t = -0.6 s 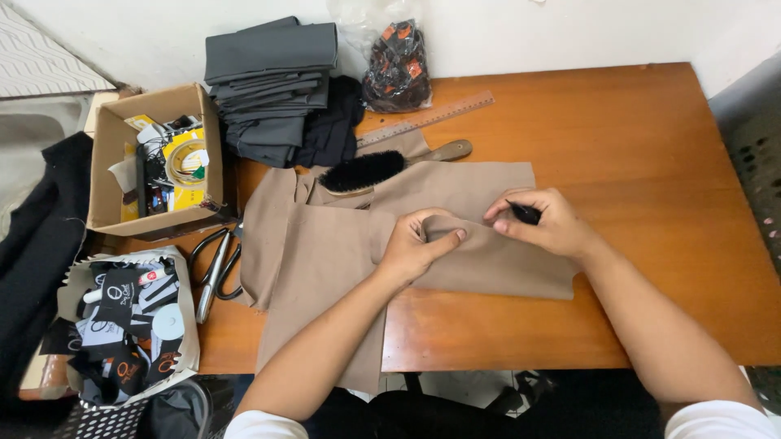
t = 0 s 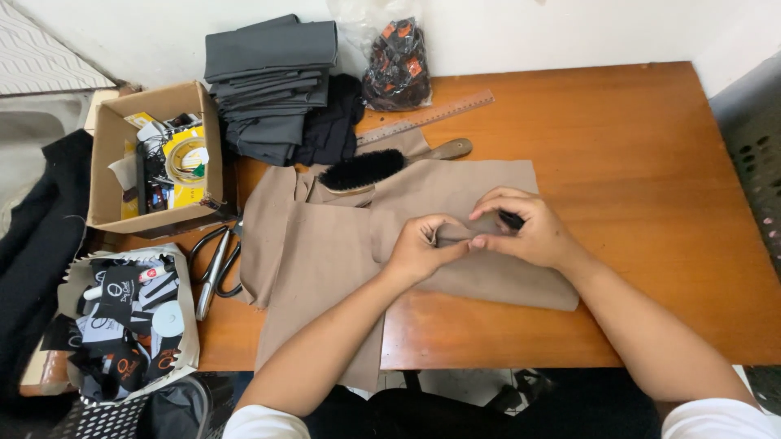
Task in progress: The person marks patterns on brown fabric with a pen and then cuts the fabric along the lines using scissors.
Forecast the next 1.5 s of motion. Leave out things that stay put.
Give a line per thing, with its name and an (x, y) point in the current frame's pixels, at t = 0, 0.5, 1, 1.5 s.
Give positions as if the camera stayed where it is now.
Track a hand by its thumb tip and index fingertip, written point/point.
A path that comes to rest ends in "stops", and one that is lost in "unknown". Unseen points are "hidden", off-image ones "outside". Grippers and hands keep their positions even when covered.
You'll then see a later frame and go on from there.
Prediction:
small black thread snips: (511, 219) (504, 221) (510, 206) (489, 220)
right hand: (472, 242)/(476, 222) (471, 230)/(475, 228) (483, 205)/(484, 204) (493, 204)/(471, 226)

